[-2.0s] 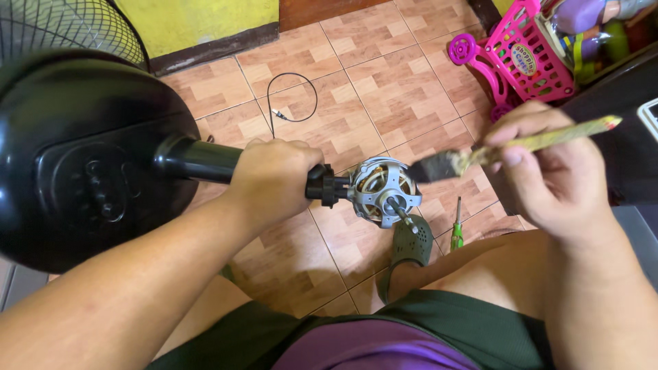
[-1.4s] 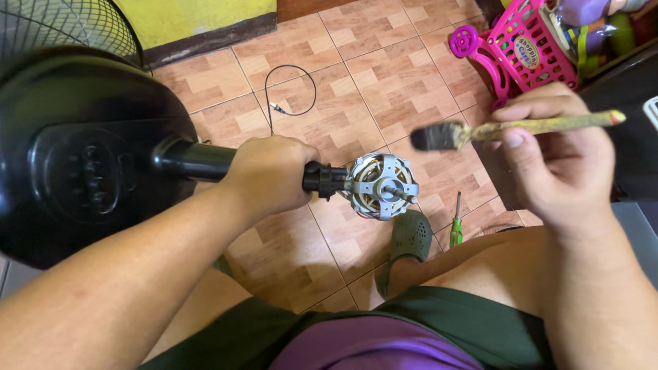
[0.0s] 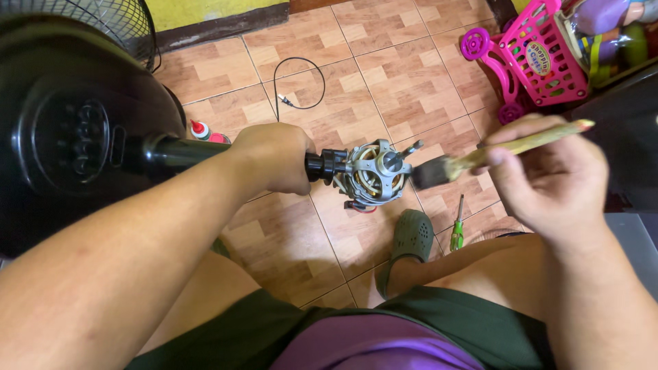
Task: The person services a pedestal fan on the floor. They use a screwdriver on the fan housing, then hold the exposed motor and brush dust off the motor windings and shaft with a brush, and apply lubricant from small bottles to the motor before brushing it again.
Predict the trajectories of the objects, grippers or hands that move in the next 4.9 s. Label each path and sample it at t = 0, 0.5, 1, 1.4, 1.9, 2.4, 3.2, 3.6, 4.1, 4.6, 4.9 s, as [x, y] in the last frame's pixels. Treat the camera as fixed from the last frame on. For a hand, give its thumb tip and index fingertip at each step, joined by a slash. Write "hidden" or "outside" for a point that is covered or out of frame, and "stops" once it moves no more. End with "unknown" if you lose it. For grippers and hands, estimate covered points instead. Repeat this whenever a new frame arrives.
black fan with exposed motor: [195, 154] [192, 152] [190, 151] [187, 152] [184, 149] [220, 119] [290, 208] [246, 138] [258, 107] [197, 105] [181, 120]
wooden-handled paintbrush: [501, 152] [435, 191] [414, 200] [447, 192] [511, 150] [604, 140] [605, 156] [618, 146] [536, 135] [540, 127] [367, 229]
left hand: [295, 187]/[299, 179] [291, 182]/[301, 175] [291, 182]/[299, 175] [289, 182]/[299, 173] [301, 168]/[297, 156] [342, 122]/[339, 96] [384, 160]/[351, 131] [354, 110]/[352, 102] [365, 144]/[369, 139] [309, 131]/[307, 130] [282, 129]/[285, 125]
right hand: [497, 152]/[501, 148] [438, 197]/[417, 185] [413, 206]/[400, 185] [433, 198]/[417, 177] [507, 147]/[502, 141] [592, 146]/[614, 119] [598, 166]/[607, 140] [624, 131]/[613, 130] [532, 128]/[538, 125] [539, 112]/[533, 118] [375, 241]/[350, 229]

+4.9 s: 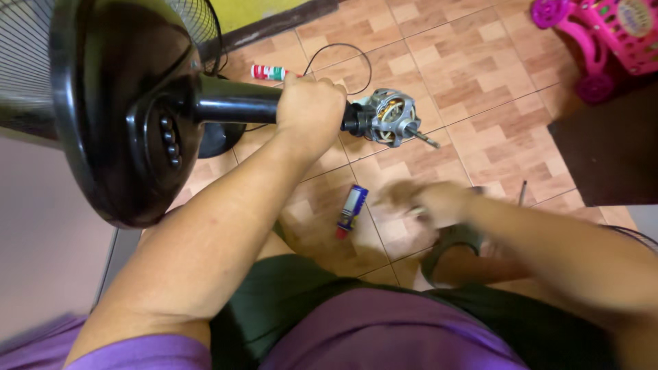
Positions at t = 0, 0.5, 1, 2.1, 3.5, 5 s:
black fan with exposed motor: [242, 104] [253, 131] [300, 102] [415, 113] [214, 137] [220, 138]
wooden-handled paintbrush: [411, 209] [464, 166] [525, 116] [573, 218] [450, 85] [435, 127]
blue spray can with red cap: [352, 209] [371, 198] [534, 103] [613, 188] hidden [580, 193]
left hand: [326, 109]/[330, 105] [335, 140]/[335, 139] [382, 120]/[383, 118] [491, 140]/[482, 133] [329, 151]/[316, 133] [330, 156]/[314, 138]
right hand: [418, 221]/[393, 208] [361, 215]/[358, 211] [508, 142]/[508, 108] [562, 195]/[597, 211] [434, 87]/[441, 81] [424, 128]/[426, 121]

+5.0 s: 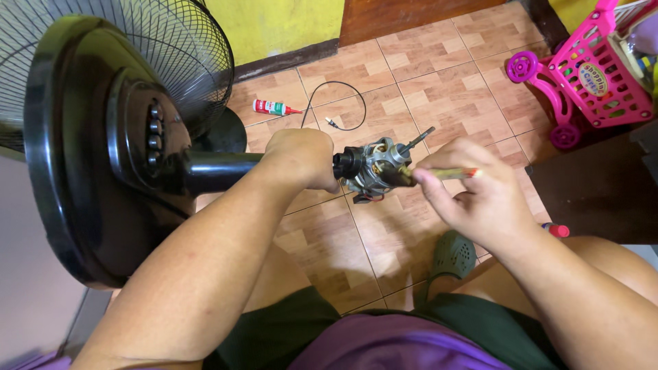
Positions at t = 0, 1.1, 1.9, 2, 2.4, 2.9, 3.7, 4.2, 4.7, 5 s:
black fan with exposed motor: [224, 172] [230, 175] [253, 129] [265, 120] [380, 193] [381, 218] [384, 220] [387, 225] [396, 226] [395, 225]
wooden-handled paintbrush: [429, 175] [442, 184] outside outside outside [548, 153] [584, 164] [521, 191] [499, 176] [491, 187]
left hand: [328, 193]/[313, 175] [332, 192]/[321, 179] [388, 132]/[372, 113] [416, 107]/[390, 85] [441, 126]/[422, 122] [430, 150]/[419, 154] [414, 156]/[408, 156] [411, 155]/[412, 147] [432, 159]/[428, 150] [430, 160]/[426, 148]
right hand: [419, 175]/[421, 169] [433, 189]/[441, 179] outside outside outside [527, 160]/[564, 136] [557, 165]/[594, 137] [504, 194]/[519, 175] [499, 198]/[497, 169] [492, 207]/[486, 176]

